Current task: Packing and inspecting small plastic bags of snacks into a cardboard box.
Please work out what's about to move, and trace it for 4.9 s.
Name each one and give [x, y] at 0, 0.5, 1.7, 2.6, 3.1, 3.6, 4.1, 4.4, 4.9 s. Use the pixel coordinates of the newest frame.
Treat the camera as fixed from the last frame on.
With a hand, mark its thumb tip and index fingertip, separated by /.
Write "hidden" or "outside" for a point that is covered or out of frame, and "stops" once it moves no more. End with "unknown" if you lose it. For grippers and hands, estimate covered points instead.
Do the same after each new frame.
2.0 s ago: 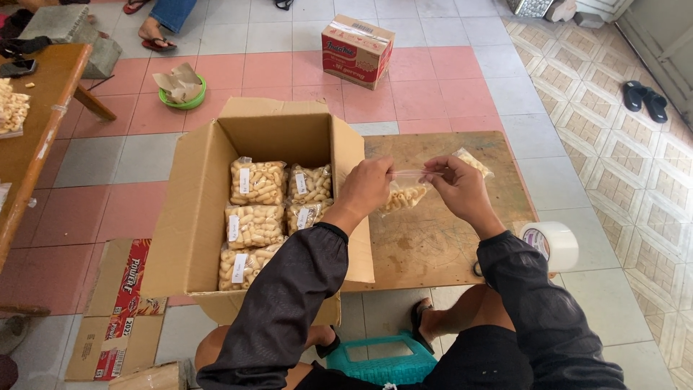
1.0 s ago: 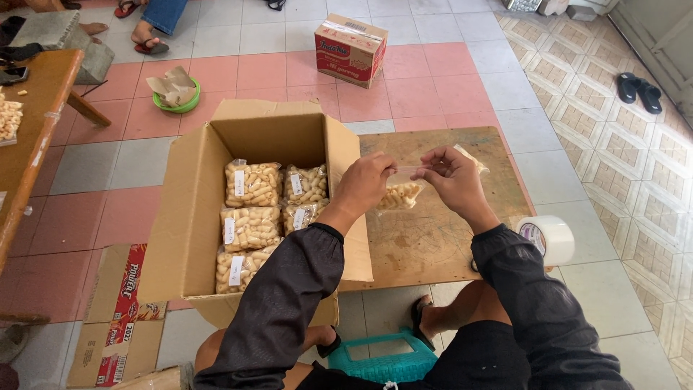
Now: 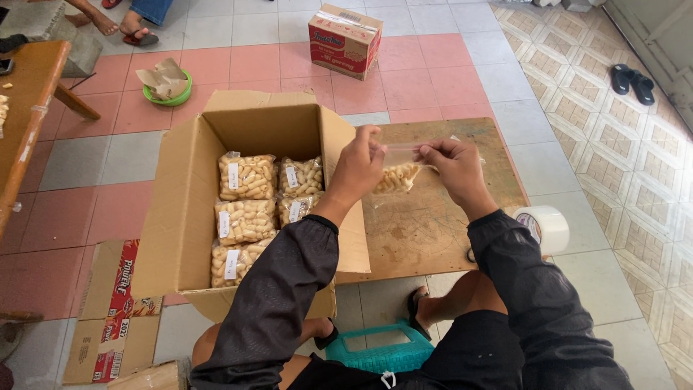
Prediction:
left hand: [386, 152]/[380, 134] [379, 148]/[380, 142] [377, 143]/[384, 140] [399, 156]/[384, 129] [389, 155]/[394, 146] [382, 148]/[387, 140] stops
right hand: [419, 149]/[417, 146] [430, 141]/[428, 139] [416, 149]/[424, 127] [426, 135]/[431, 136] [421, 140]/[427, 138] [400, 159]/[409, 138] [409, 149]/[418, 138] [412, 147]/[421, 135] [425, 139]/[424, 132]

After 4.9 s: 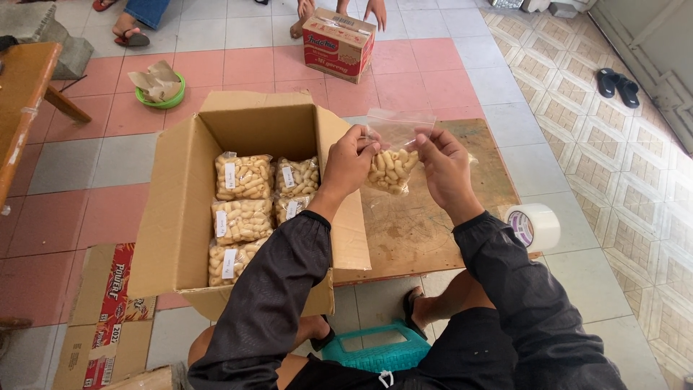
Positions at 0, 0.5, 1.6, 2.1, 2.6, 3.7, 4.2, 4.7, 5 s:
small clear zip bag of snacks: [393, 160] [394, 165] [382, 165] [406, 130] [327, 126] [275, 213] [283, 204] stops
left hand: [377, 145]/[380, 138] [381, 150]/[384, 143] [377, 138]/[382, 134] [363, 117]/[372, 118] [330, 143]/[322, 102] [237, 213]/[232, 203] [242, 209]/[238, 200] [345, 186]/[345, 178] [384, 197]/[383, 191]
right hand: [419, 138]/[418, 131] [435, 131]/[426, 132] [378, 189]/[383, 150] [419, 136]/[415, 117] [321, 160]/[329, 77] [268, 203]/[265, 194] [438, 164]/[448, 159] [439, 189]/[446, 170] [447, 192]/[446, 171]

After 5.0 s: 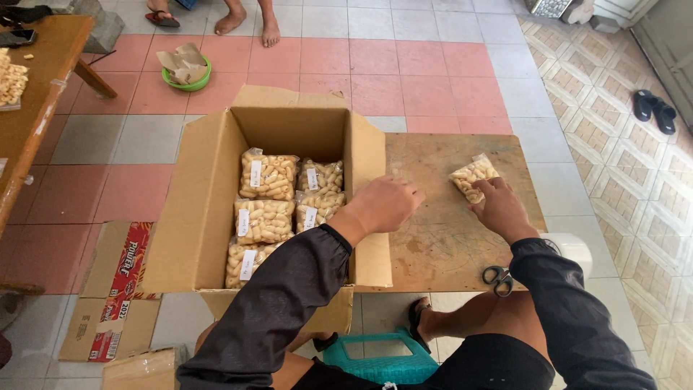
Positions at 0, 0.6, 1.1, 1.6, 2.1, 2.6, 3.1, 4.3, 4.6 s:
small clear zip bag of snacks: [475, 178] [457, 164] [424, 168] [417, 174] [424, 176] [423, 184] [421, 183] [399, 193] [436, 170]
left hand: [411, 211]/[410, 203] [413, 198]/[411, 188] [415, 160]/[405, 138] [401, 156]/[421, 158] [414, 168]/[415, 156] [413, 166]/[418, 163] [415, 159]/[409, 172] [398, 151]/[397, 146] [396, 150]/[410, 136]
right hand: [472, 208]/[474, 186] [459, 187]/[462, 168] [439, 193]/[426, 182] [436, 177]/[446, 158] [443, 158]/[447, 164] [428, 166]/[434, 157] [438, 159]/[436, 150] [395, 211]/[405, 170] [435, 183]/[445, 151]

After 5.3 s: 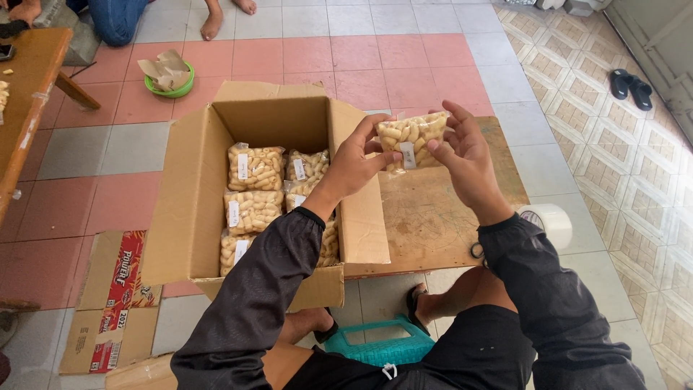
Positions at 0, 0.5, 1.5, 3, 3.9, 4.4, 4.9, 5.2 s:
small clear zip bag of snacks: [414, 139] [418, 141] [307, 162] [277, 139] stops
large open brown cardboard box: [270, 190] [270, 190] [280, 203] [253, 185] [256, 178] [285, 167] [271, 177] [301, 179]
left hand: [402, 156]/[393, 116] [399, 154]/[389, 108] [216, 210]/[217, 190] [174, 252]/[149, 220] [183, 247]/[193, 254] [172, 248]/[182, 248] [121, 265]/[123, 242] [151, 266]/[161, 260]
right hand: [429, 146]/[446, 103] [416, 140]/[419, 115] [307, 150]/[314, 145] [283, 198]/[275, 173] [271, 202]/[274, 177] [265, 199]/[270, 180] unknown

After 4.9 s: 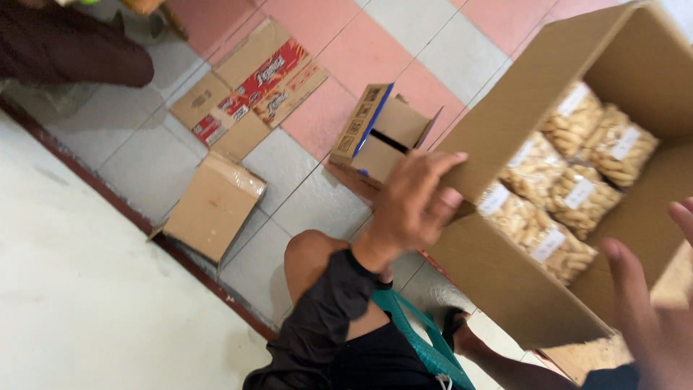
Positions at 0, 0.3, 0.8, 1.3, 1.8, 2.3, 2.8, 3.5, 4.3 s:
large open brown cardboard box: [563, 179] [545, 186] [545, 186] [545, 186] [545, 186] [545, 186] [545, 186] [545, 186] [570, 178]
left hand: [454, 192]/[458, 158] [366, 146]/[370, 143] [357, 169]/[358, 153] [349, 165]/[346, 157] [337, 163]/[336, 166] [339, 150]/[341, 141] [344, 158]/[349, 144] [411, 177]/[417, 158] [486, 171]/[475, 128]

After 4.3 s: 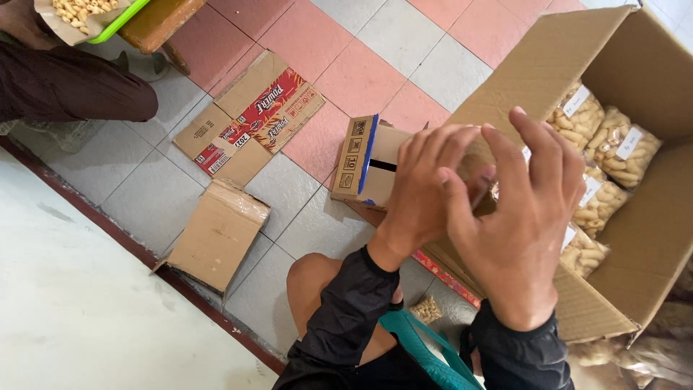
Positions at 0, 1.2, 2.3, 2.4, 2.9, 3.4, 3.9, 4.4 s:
large open brown cardboard box: [574, 179] [556, 176] [596, 191] [599, 190] [598, 183] [595, 192] [602, 189] [602, 189]
left hand: [493, 170]/[478, 130] [506, 209]/[502, 221] outside outside outside outside outside outside
right hand: [449, 169]/[488, 133] [580, 249]/[590, 225] outside outside outside outside outside outside

